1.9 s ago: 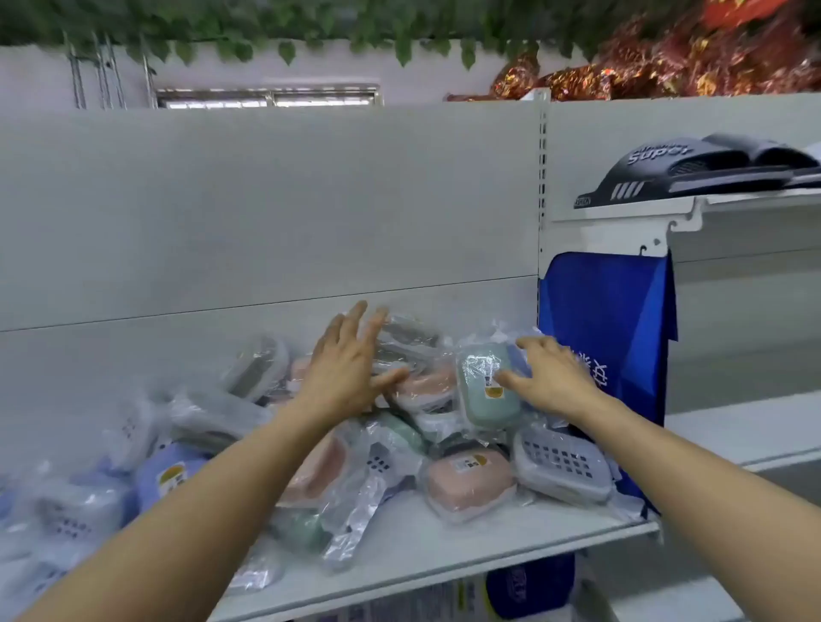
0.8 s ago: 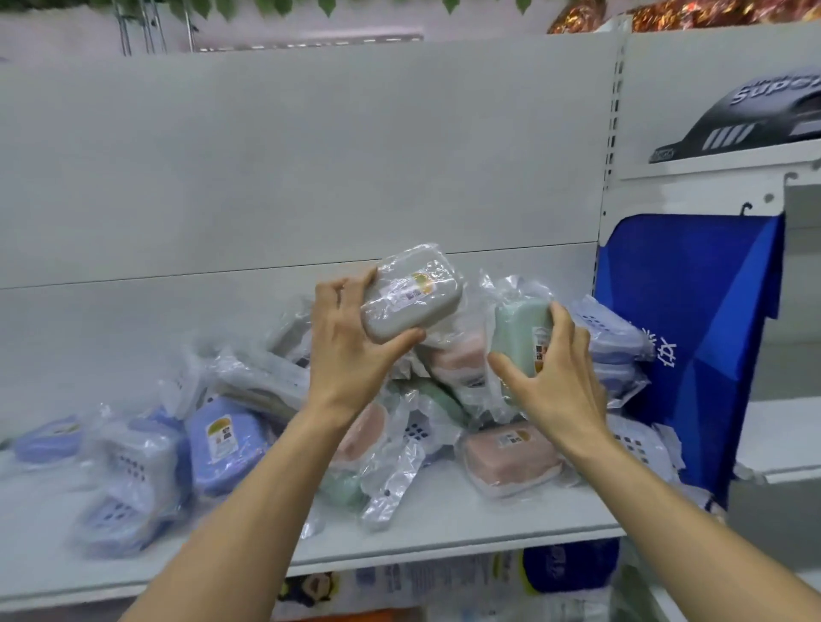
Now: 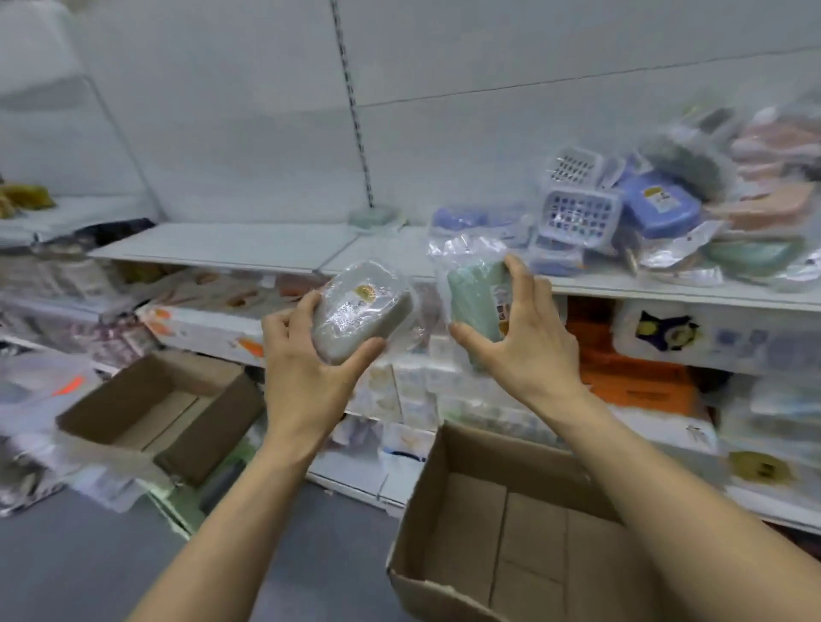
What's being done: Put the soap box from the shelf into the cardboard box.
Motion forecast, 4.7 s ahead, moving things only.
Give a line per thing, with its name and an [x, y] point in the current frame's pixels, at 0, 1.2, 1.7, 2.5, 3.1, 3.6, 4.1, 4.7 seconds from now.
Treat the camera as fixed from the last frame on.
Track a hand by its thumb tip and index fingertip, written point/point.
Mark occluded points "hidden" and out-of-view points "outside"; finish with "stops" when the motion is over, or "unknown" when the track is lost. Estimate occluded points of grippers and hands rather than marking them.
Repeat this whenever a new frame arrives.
grey soap box in plastic wrap: [362, 312] [85, 344] [139, 402] hidden hidden hidden hidden hidden
green soap box in plastic wrap: [478, 301] [138, 336] [165, 418] [182, 444] stops
left hand: [382, 342]/[320, 289] [87, 347]/[67, 342] [136, 405]/[125, 406] [137, 383]/[146, 373] [130, 333]/[160, 291] [358, 344]/[375, 267] [777, 246]/[779, 168] outside
right hand: [451, 322]/[508, 250] [120, 339]/[158, 316] [151, 409]/[185, 396] [151, 388]/[172, 386] [169, 343]/[199, 308] [428, 367]/[478, 311] outside outside

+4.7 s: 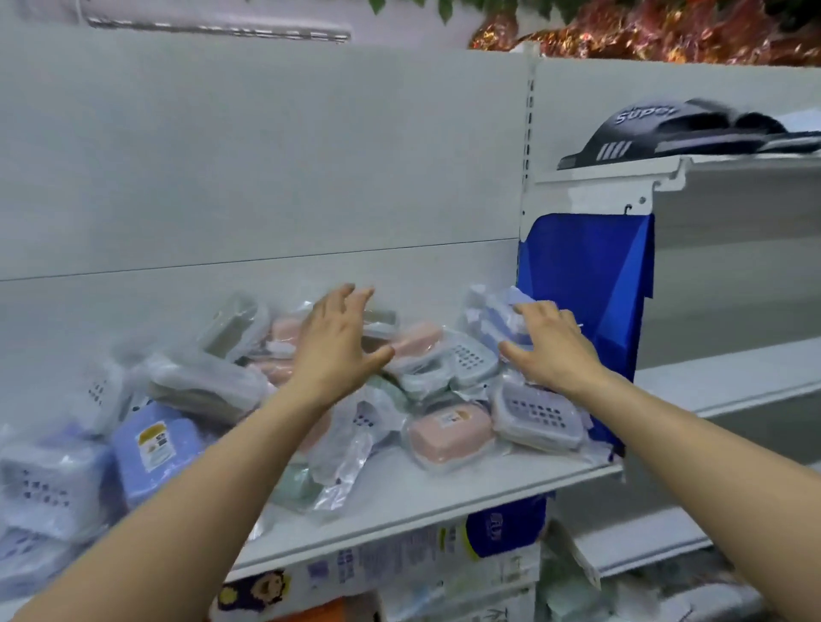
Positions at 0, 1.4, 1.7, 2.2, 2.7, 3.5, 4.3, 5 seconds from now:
white slotted soap box in plastic wrap: [372, 323] outside hidden hidden hidden outside hidden hidden
blue soap box in plastic wrap: [503, 314] [54, 518] hidden hidden hidden outside hidden hidden
left hand: [393, 346]/[368, 284] outside unknown
right hand: [503, 341]/[518, 307] [62, 576]/[110, 519] unknown

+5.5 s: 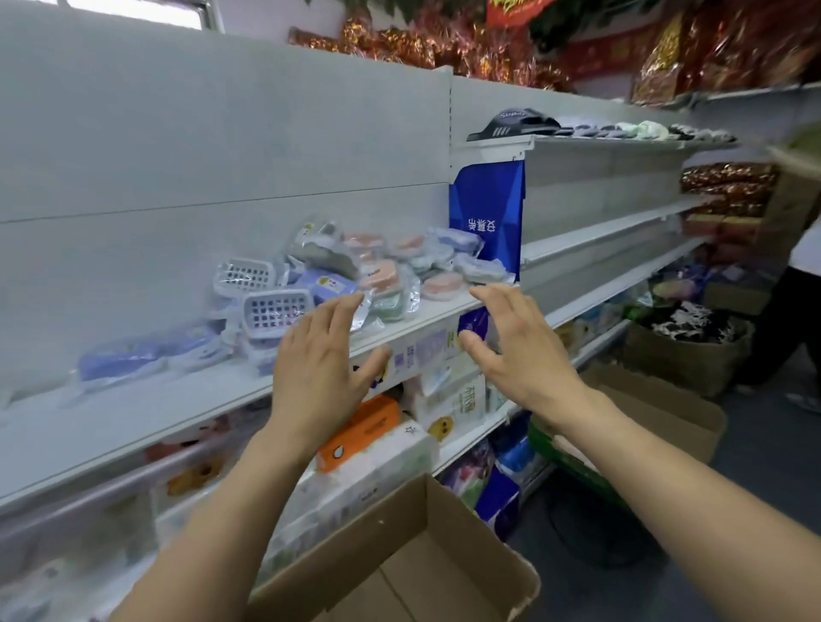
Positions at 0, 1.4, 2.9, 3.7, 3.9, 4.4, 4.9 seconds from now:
pink soap box in plastic wrap: [408, 245] [427, 228] [396, 426] hidden hidden hidden outside
blue slotted soap box in plastic wrap: [455, 240] [453, 230] [387, 366] outside hidden hidden outside
left hand: [385, 346]/[358, 298] [426, 242]/[400, 226] [396, 429]/[281, 449] unknown
right hand: [464, 331]/[469, 286] [449, 235]/[456, 222] [415, 387]/[391, 336] unknown

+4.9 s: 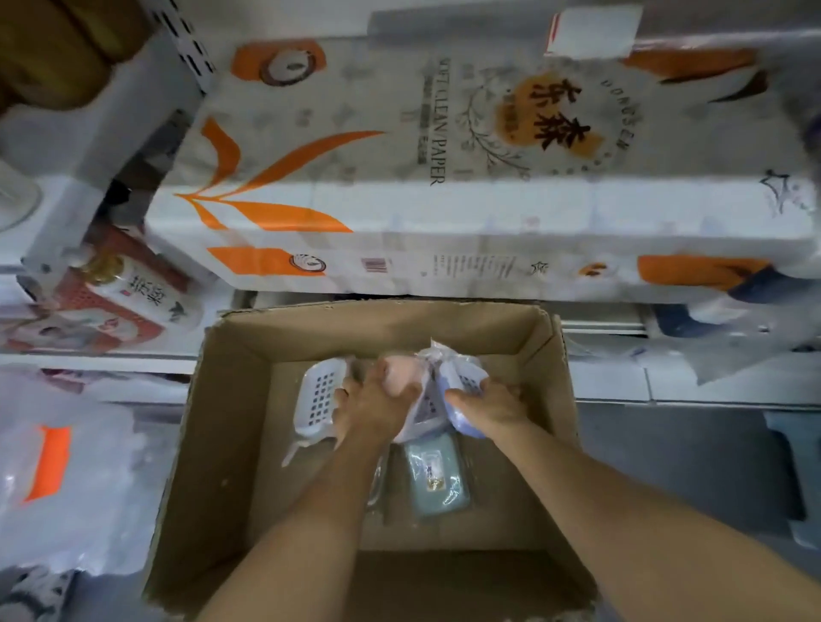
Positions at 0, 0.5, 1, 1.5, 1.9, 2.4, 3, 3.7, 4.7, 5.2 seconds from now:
blue slotted soap box in plastic wrap: [463, 391] [478, 406] stops
left hand: [414, 381]/[379, 359] [555, 377]/[488, 321] unknown
right hand: [445, 391]/[474, 385] [582, 401]/[583, 362] unknown

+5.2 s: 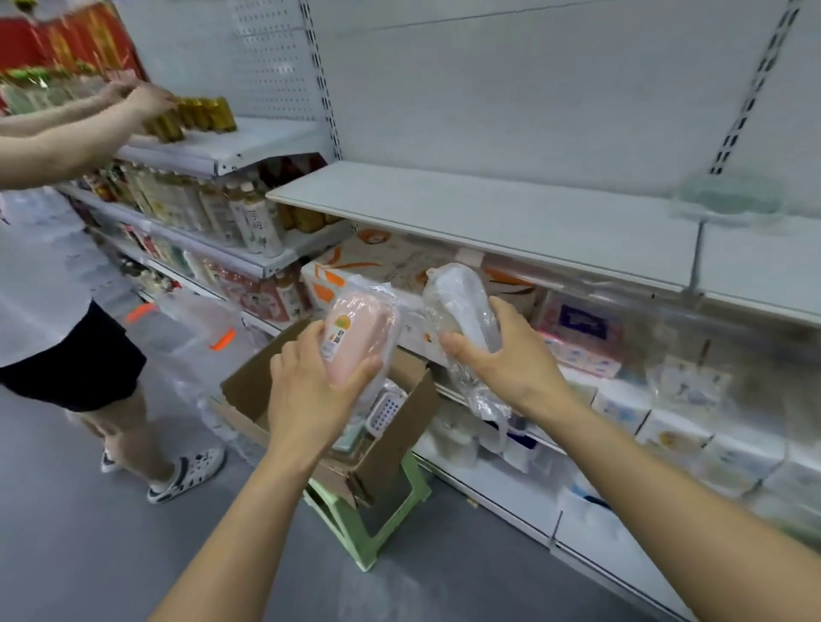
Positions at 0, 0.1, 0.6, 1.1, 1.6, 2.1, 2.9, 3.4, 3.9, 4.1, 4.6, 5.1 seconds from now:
pink labelled soap box in plastic wrap: [355, 336] [326, 325] [283, 355] [288, 402] [279, 399] stops
grey slotted soap box in plastic wrap: [462, 312] [417, 305] [314, 353] [311, 402] [308, 412] stops
left hand: [373, 354]/[320, 318] [339, 339]/[294, 309] [278, 354]/[264, 339] [289, 392]/[279, 383] [306, 352]/[308, 338] [476, 429]/[482, 335] unknown
right hand: [436, 333]/[474, 296] [393, 321]/[432, 293] [302, 352]/[332, 350] [288, 399]/[327, 403] [318, 362]/[335, 358] [541, 469]/[616, 409] unknown

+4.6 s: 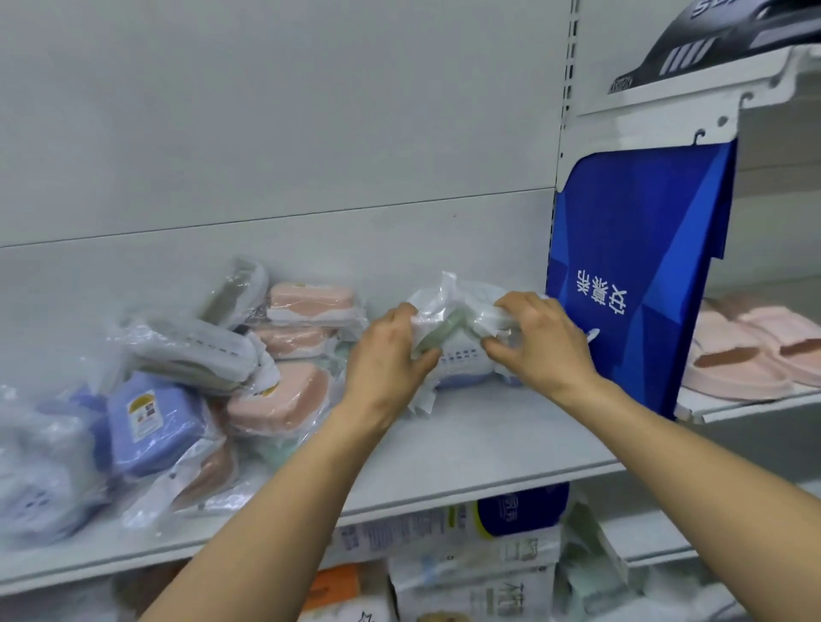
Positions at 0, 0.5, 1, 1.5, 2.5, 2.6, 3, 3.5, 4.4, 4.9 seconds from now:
green and white soap box in plastic wrap: [434, 323] outside hidden hidden outside outside outside hidden hidden hidden
green and white soap box in plastic wrap: [488, 314] outside hidden hidden outside outside outside hidden hidden hidden
left hand: [438, 342]/[416, 323] outside unknown
right hand: [486, 337]/[496, 310] outside/[87, 524] unknown

